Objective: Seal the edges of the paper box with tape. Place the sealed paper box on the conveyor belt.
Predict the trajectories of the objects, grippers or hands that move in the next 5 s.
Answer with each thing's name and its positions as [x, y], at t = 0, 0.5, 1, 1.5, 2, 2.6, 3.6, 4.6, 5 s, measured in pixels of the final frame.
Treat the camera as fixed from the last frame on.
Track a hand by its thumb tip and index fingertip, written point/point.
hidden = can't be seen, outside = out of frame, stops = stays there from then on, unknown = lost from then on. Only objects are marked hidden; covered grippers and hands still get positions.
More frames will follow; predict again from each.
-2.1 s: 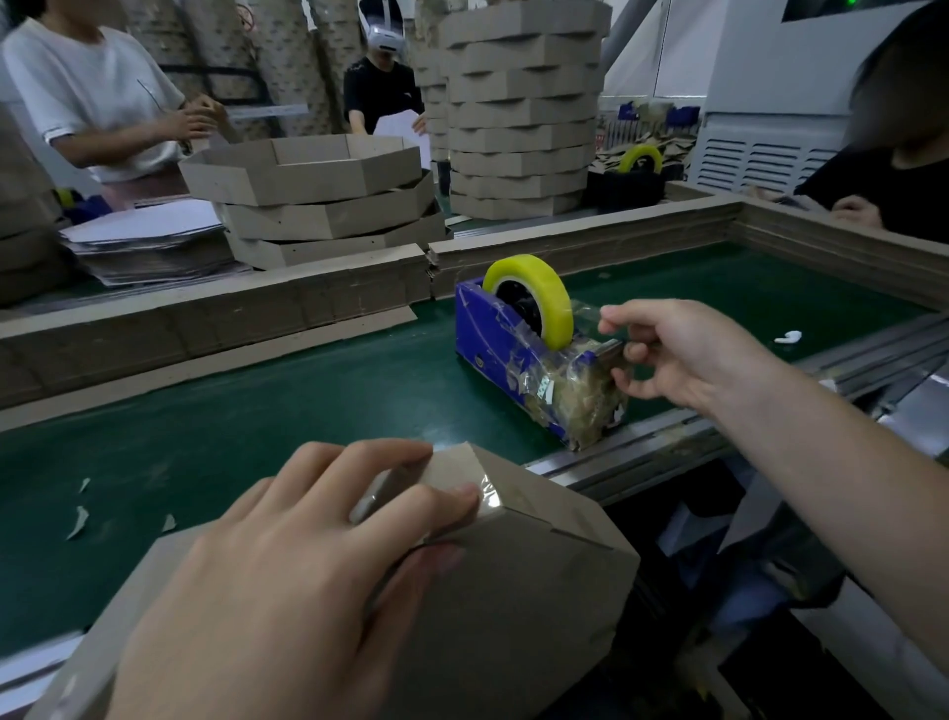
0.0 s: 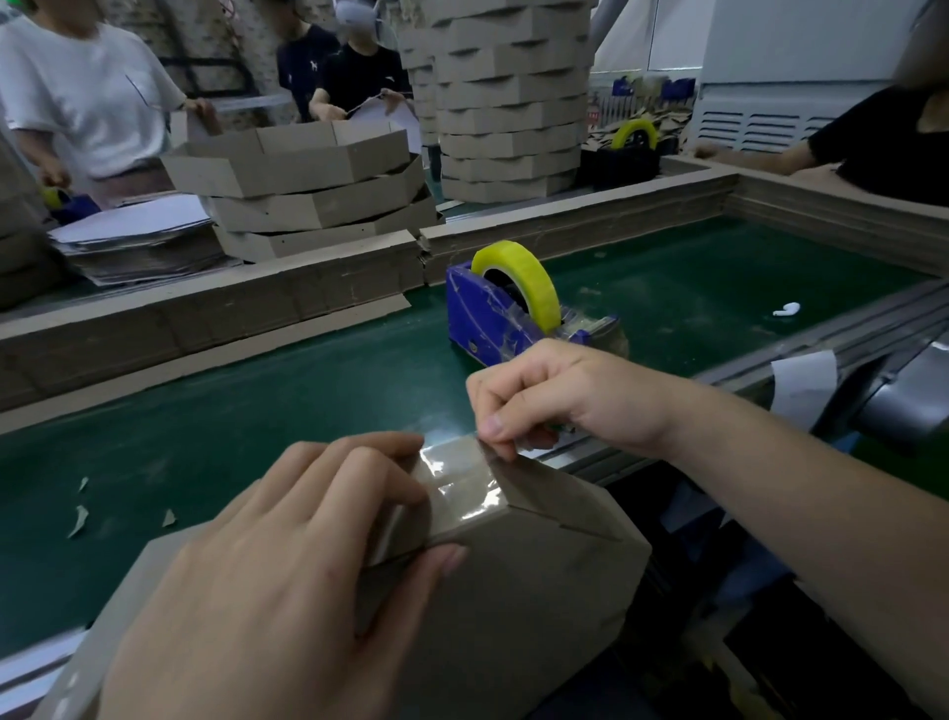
octagonal cardboard box: [445, 609] [444, 611] [430, 617] [397, 653] [47, 716] outside [243, 80] [262, 122] [262, 120]
piece of clear tape: [452, 460] [457, 463] [437, 464] [405, 485] hidden hidden hidden hidden hidden
right hand: [478, 434]/[504, 457] [465, 443]/[514, 471] [469, 439]/[506, 447] [410, 532]/[386, 492] unknown

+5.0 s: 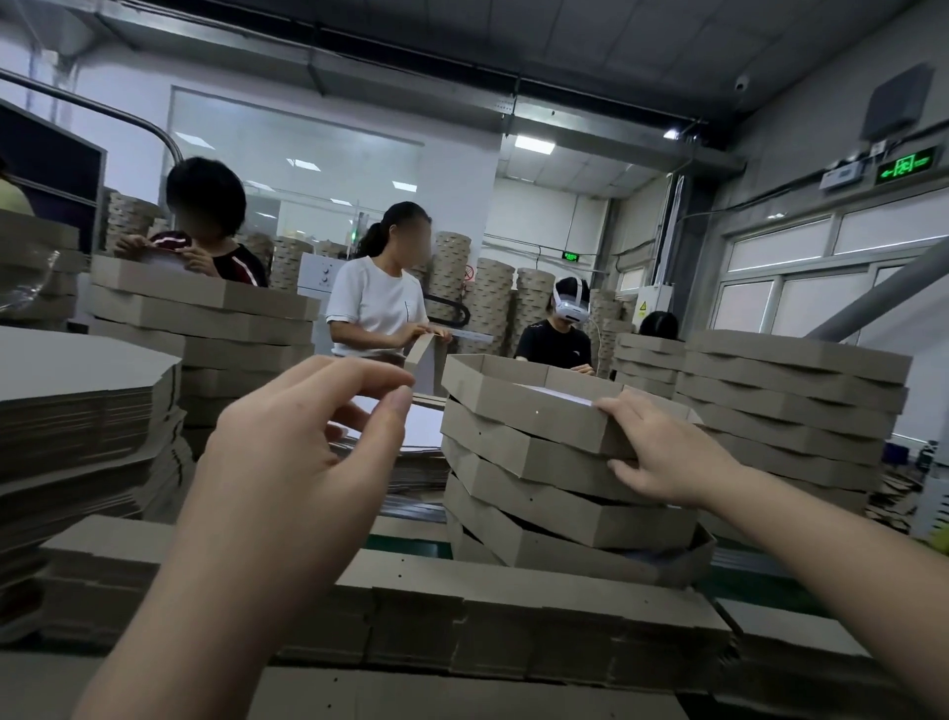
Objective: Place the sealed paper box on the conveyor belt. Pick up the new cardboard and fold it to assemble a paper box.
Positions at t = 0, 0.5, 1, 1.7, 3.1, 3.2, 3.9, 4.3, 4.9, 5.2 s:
octagonal cardboard box: [564, 401] [597, 410] stops
octagonal cardboard sheet: [59, 359] [59, 359] [59, 359] outside hidden hidden hidden hidden hidden hidden
long creased cardboard strip: [393, 572] [393, 572] [393, 572] [393, 572] [393, 572] [393, 572] [393, 572] [393, 572] [432, 571] [437, 576]
left hand: [415, 387]/[431, 384] [429, 422]/[440, 419] [162, 445]/[171, 436] outside outside/[162, 609] [56, 716]/[29, 598] unknown
right hand: [608, 458]/[596, 398] [454, 638]/[458, 556] [451, 645]/[466, 557] [446, 648]/[463, 576] outside unknown

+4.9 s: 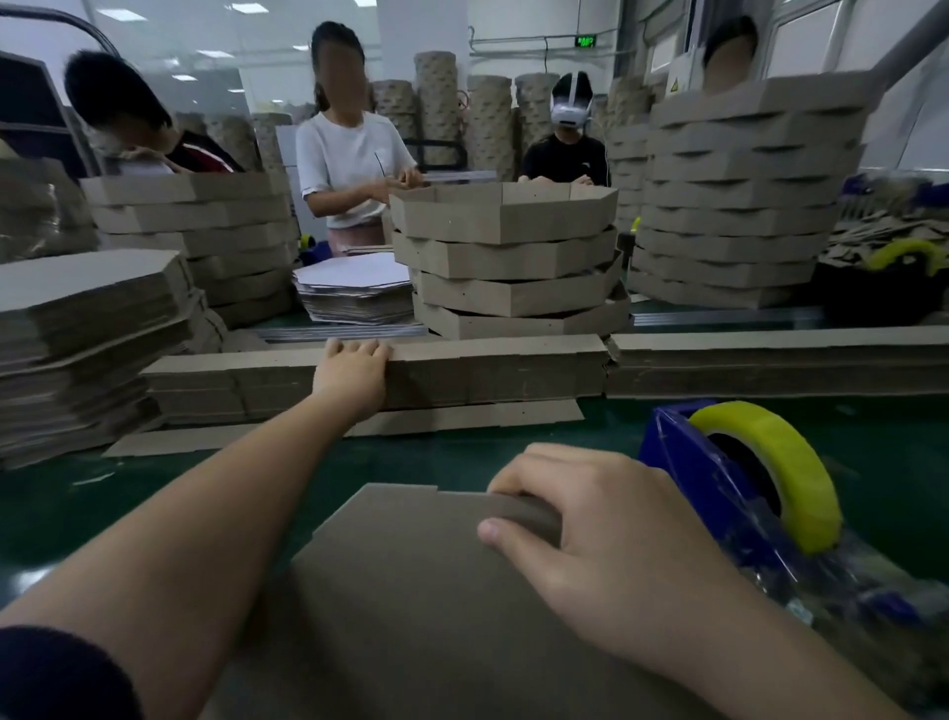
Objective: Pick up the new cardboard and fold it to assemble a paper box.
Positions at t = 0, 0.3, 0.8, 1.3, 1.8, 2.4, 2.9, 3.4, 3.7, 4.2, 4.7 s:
octagonal cardboard sheet: [437, 646] [426, 648] outside outside outside outside outside outside outside outside hidden
long creased cardboard strip: [385, 352] [385, 352] [392, 307] [529, 238] [747, 320] [668, 307] [705, 474] outside outside outside outside
left hand: [378, 376]/[385, 340] [359, 368]/[369, 355] [340, 305]/[355, 282] [446, 270]/[460, 231] [647, 301]/[671, 211] [374, 422]/[425, 308] [420, 522]/[439, 419] [770, 719]/[732, 522] [549, 671]/[490, 477] outside/[392, 713] outside
right hand: [463, 513]/[479, 514] [468, 510]/[479, 502] [444, 634]/[455, 609] [650, 558]/[806, 387] [758, 426]/[778, 260] outside/[946, 212] outside unknown

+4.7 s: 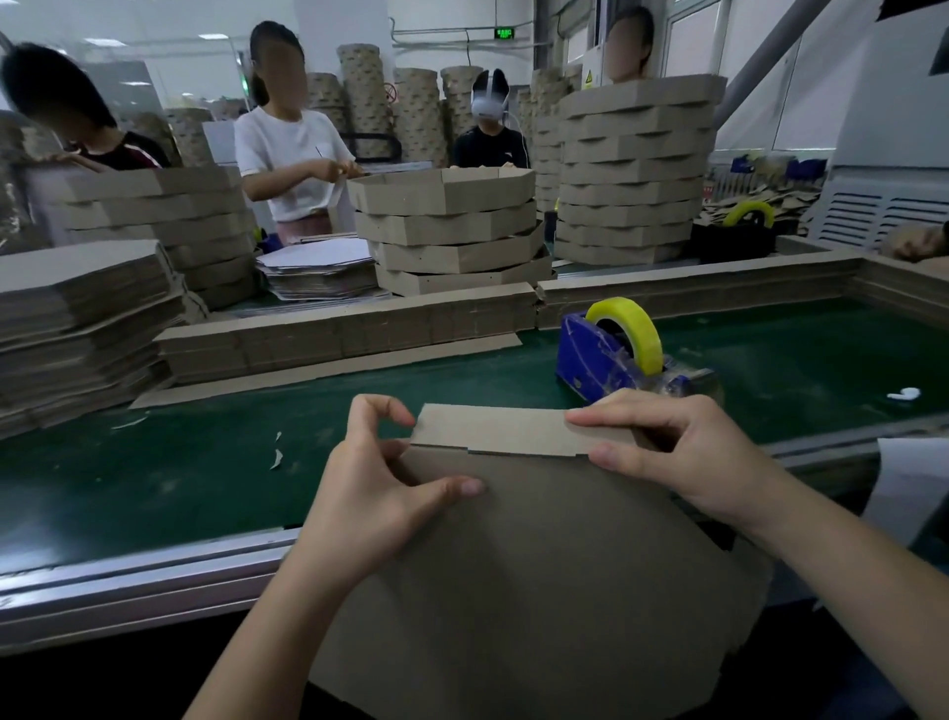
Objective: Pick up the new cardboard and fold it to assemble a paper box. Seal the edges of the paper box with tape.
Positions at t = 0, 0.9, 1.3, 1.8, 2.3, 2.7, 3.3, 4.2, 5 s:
octagonal cardboard sheet: [519, 594] [521, 598] [511, 611] [530, 589] [532, 576] [537, 578] [541, 592] [548, 625] [549, 612]
long creased cardboard strip: [549, 432] [543, 436] [562, 445] [585, 443] [588, 438] [590, 439] [580, 440] [599, 452] [612, 461]
piece of clear tape: hidden hidden hidden hidden [694, 351] [696, 403] [587, 437] [568, 473] hidden
left hand: [488, 490]/[412, 425] [488, 481]/[476, 398] [522, 474]/[553, 443] [529, 468]/[570, 432] [536, 462]/[565, 434] [537, 456]/[561, 434] [549, 466]/[550, 465] [586, 466]/[557, 471] [616, 517]/[600, 429]
right hand: [595, 456]/[567, 420] [598, 469]/[562, 423] [589, 478]/[554, 429] [673, 364]/[672, 381] [712, 360]/[727, 371] [723, 408]/[737, 430] [599, 434]/[592, 447] [554, 490]/[541, 524] [628, 436]/[608, 486]

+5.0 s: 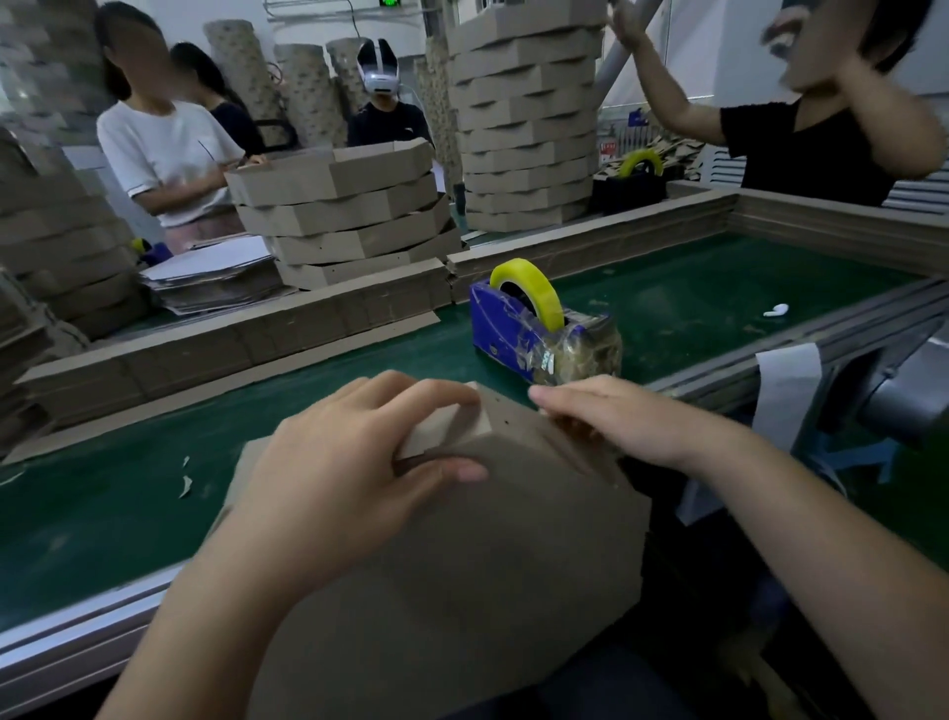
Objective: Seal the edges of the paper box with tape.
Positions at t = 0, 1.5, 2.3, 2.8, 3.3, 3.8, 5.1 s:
octagonal cardboard sheet: [437, 579] [452, 564] [447, 564] [445, 558] [447, 566] [440, 569] [446, 540]
long creased cardboard strip: [504, 419] [500, 439] [522, 423] [518, 418] [501, 417] [501, 420] [493, 402]
piece of clear tape: hidden hidden [577, 302] [603, 348] [501, 414] [478, 437] hidden
left hand: [500, 472]/[486, 391] [479, 457]/[504, 428] [472, 452]/[490, 424] [471, 443]/[488, 417] [467, 449]/[477, 439] [455, 450]/[469, 420] [441, 462]/[447, 398]
right hand: [519, 392]/[512, 443] [499, 418]/[497, 418] [579, 297]/[578, 307] [621, 350]/[638, 363] [509, 408]/[503, 422] [492, 446]/[469, 480] [554, 389]/[541, 382]

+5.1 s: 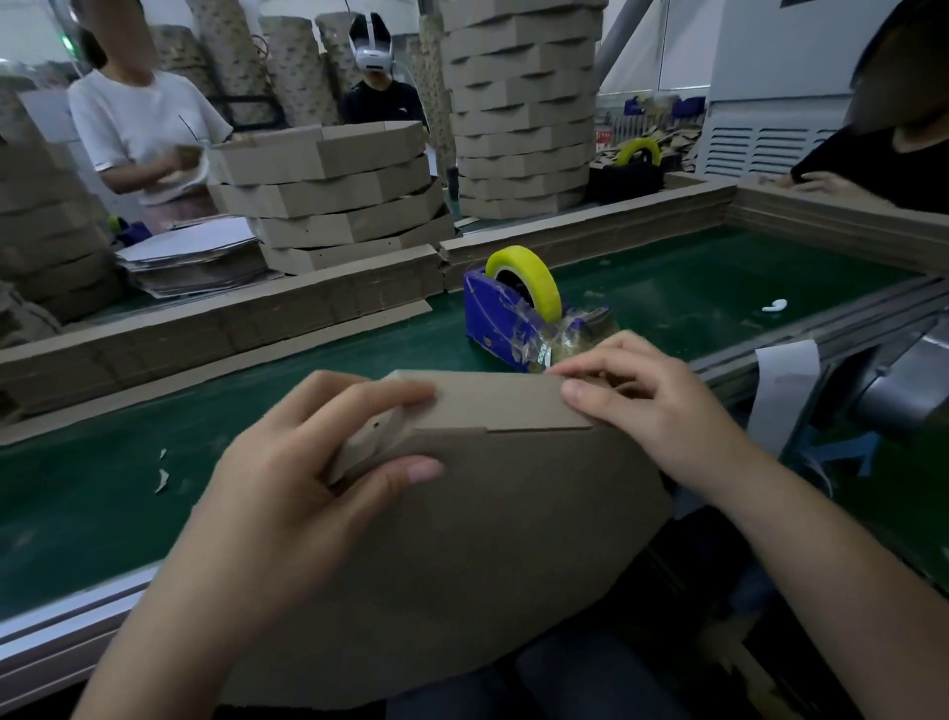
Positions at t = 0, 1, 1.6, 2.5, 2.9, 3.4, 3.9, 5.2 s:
octagonal cardboard sheet: [437, 549] [427, 578] [429, 583] [422, 580] [419, 596] [425, 601] [428, 613] [423, 578]
long creased cardboard strip: [489, 401] [492, 422] [498, 422] [493, 420] [493, 424] [496, 415] [509, 428] [520, 420]
piece of clear tape: hidden hidden [573, 295] [599, 333] [612, 354] [488, 403] [495, 437] hidden
left hand: [434, 468]/[440, 397] [446, 463]/[474, 431] [450, 465]/[477, 433] [447, 460]/[472, 430] [454, 460]/[481, 430] [473, 457]/[470, 442] [476, 475]/[462, 443] [486, 482]/[495, 387]
right hand: [553, 388]/[539, 379] [569, 304]/[580, 317] [573, 298]/[580, 302] [617, 346]/[622, 361] [628, 349]/[632, 367] [505, 433]/[506, 439] [500, 450]/[499, 494] [578, 387]/[550, 384]

